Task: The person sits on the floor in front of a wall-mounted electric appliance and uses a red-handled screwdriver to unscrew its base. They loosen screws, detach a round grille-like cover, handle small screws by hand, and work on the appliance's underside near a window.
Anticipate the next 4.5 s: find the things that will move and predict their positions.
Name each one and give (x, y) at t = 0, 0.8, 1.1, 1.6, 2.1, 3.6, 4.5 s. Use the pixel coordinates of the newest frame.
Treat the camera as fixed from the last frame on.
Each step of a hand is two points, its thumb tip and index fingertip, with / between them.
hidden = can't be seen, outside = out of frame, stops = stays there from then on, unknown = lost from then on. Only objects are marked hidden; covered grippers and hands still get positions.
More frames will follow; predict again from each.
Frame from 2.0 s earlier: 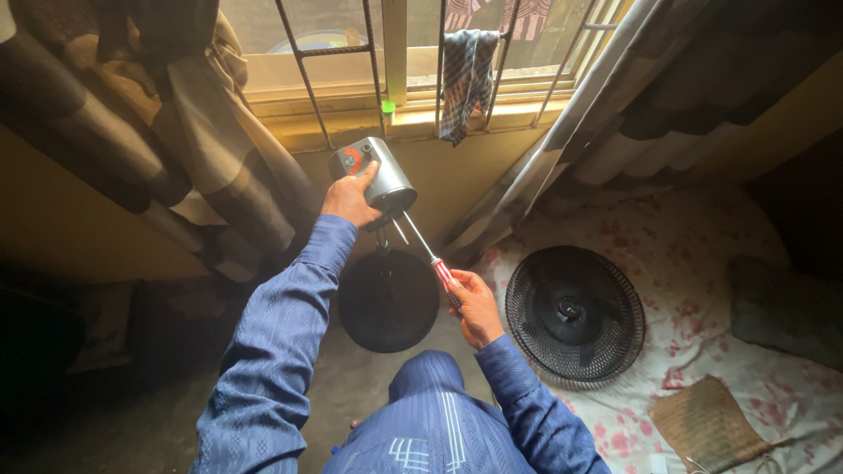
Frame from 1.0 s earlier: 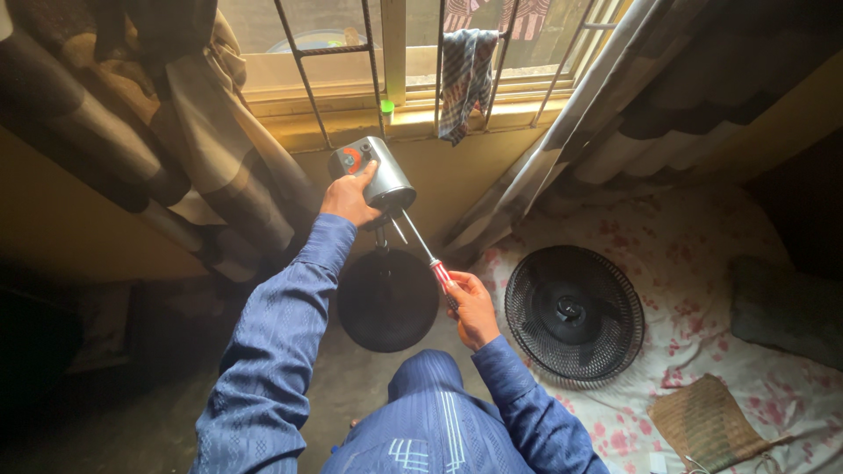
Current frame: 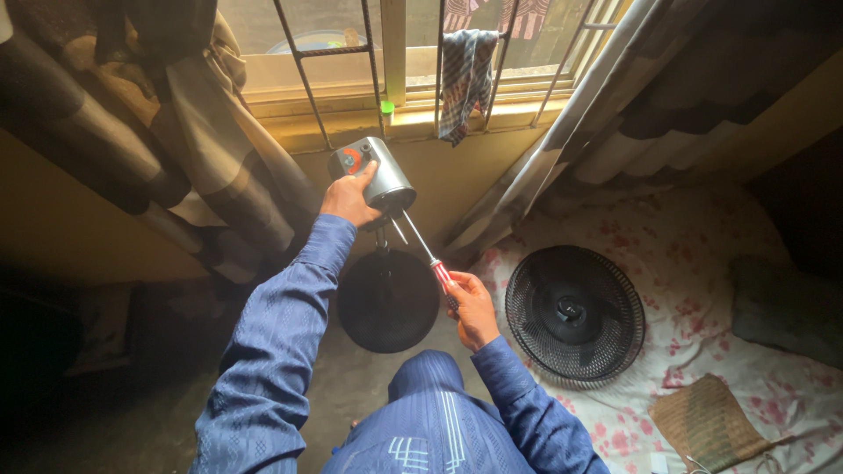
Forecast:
right hand: (450, 283)/(448, 276) (454, 282)/(453, 274) (453, 283)/(452, 275) (455, 282)/(436, 288) (450, 283)/(431, 293) (470, 275)/(453, 277) (475, 272)/(456, 274)

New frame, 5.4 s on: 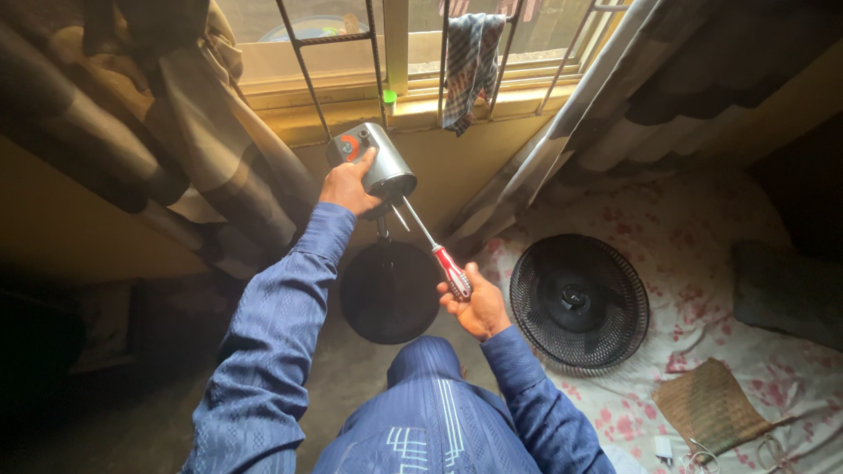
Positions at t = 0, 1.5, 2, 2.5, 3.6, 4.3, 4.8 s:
red-handled screwdriver: (435, 246) (442, 250) (442, 255) (455, 265) (451, 306) (451, 318) (412, 297)
left hand: (381, 198)/(373, 145) (381, 202)/(377, 149) (383, 203)/(377, 148) (392, 200)/(361, 150) (382, 252)/(395, 244) (380, 298)/(384, 285) (385, 300)/(395, 298)
right hand: (470, 267)/(450, 274) (463, 275)/(462, 268) (466, 282)/(465, 275) (480, 294)/(478, 285) (484, 332)/(480, 321) (484, 340)/(479, 333) (446, 314)/(440, 309)

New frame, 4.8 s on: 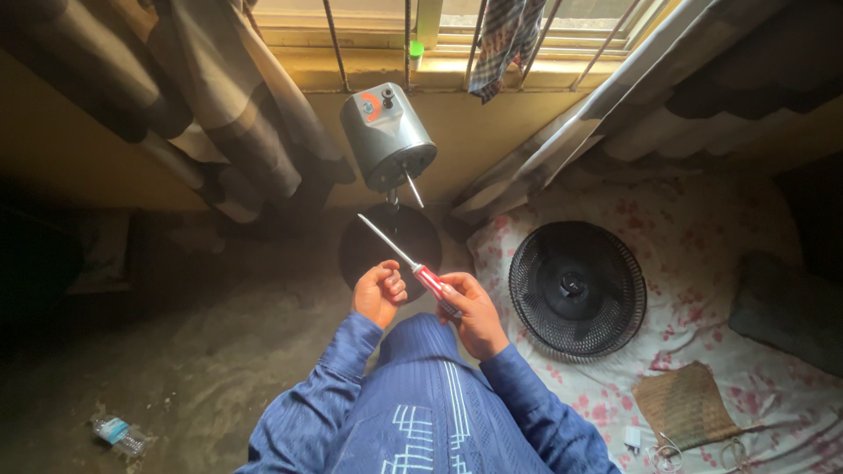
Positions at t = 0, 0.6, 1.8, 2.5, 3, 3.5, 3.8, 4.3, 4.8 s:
red-handled screwdriver: (414, 266) (360, 261) (336, 137) (341, 133) (346, 132) (343, 135) (340, 141) (395, 197) (459, 228)
left hand: (385, 265)/(396, 264) (354, 257)/(373, 266) (377, 120)/(356, 147) (380, 121)/(353, 136) (384, 118)/(359, 134) (380, 115)/(359, 134) (338, 112)/(350, 135) (388, 188)/(407, 203) (366, 196)/(370, 193)
right hand: (445, 288)/(440, 282) (394, 294)/(389, 288) (425, 154)/(425, 141) (432, 161)/(430, 154) (431, 159)/(427, 154) (431, 149)/(433, 144) (432, 151)/(436, 142) (412, 257)/(410, 234) (474, 257)/(468, 253)

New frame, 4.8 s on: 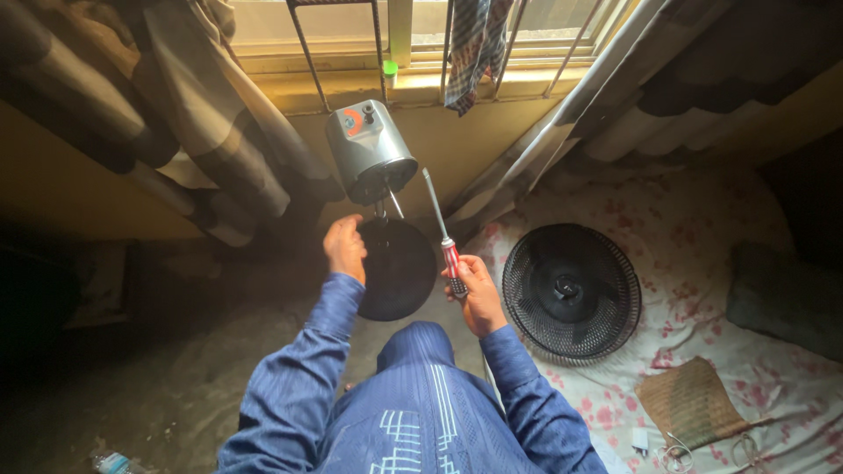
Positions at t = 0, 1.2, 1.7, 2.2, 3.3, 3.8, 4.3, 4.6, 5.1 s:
red-handled screwdriver: (445, 237) (432, 245) (430, 244) (430, 243) stops
left hand: (352, 212)/(356, 208) (368, 183)/(379, 124) stops
right hand: (462, 265)/(456, 262) (443, 263)/(439, 259) (441, 261)/(438, 258) (441, 259)/(438, 255) (440, 258)/(439, 253) (439, 257)/(439, 251) (425, 262)/(430, 257) (440, 255)/(432, 259) (443, 252)/(441, 253)

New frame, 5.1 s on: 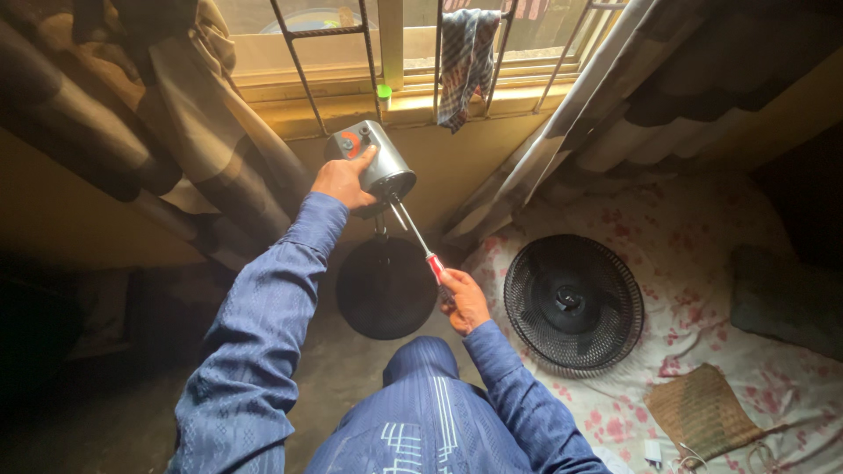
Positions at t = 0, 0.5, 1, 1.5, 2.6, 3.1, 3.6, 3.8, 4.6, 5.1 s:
right hand: (443, 267)/(441, 268) (446, 267)/(446, 266) (458, 265)/(440, 273) (453, 267)/(436, 275) (462, 265)/(461, 260) (463, 262)/(443, 270) (459, 264)/(452, 265) (460, 264)/(460, 260) (457, 266)/(444, 270) (452, 271)/(454, 263)

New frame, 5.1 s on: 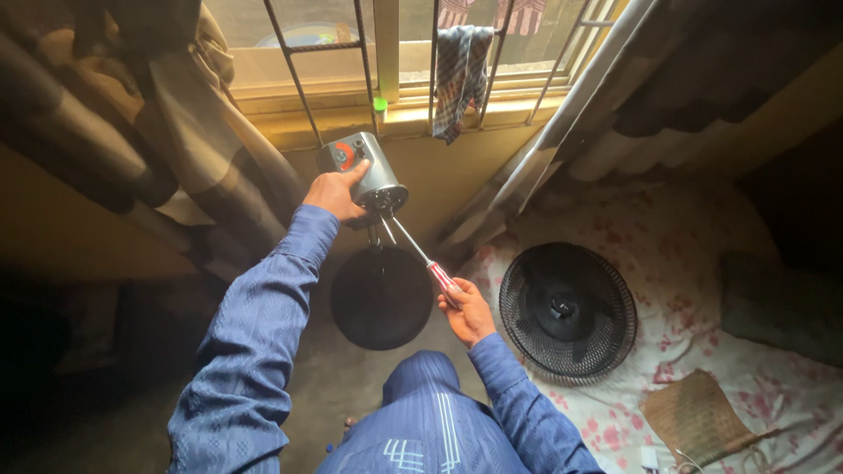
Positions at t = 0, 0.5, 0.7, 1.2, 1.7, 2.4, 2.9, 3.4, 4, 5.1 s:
red-handled screwdriver: (429, 262) (431, 264) (431, 265) (433, 269) (437, 269) (439, 271) (439, 273) (440, 274) (441, 275) (444, 282)
left hand: (362, 212)/(370, 159) (359, 212)/(362, 156) (359, 211)/(361, 156) (365, 216)/(365, 160) (365, 217)/(364, 159) (370, 217)/(366, 160) (371, 219)/(360, 160) (314, 234)/(321, 224) (399, 232)/(396, 218) (394, 222)/(401, 217)
right hand: (448, 280)/(450, 272) (449, 285)/(455, 273) (449, 286)/(455, 274) (453, 290)/(458, 278) (457, 291)/(463, 279) (463, 288)/(463, 281) (464, 291)/(463, 283) (465, 292)/(464, 285) (466, 295)/(465, 287) (471, 302)/(470, 295)

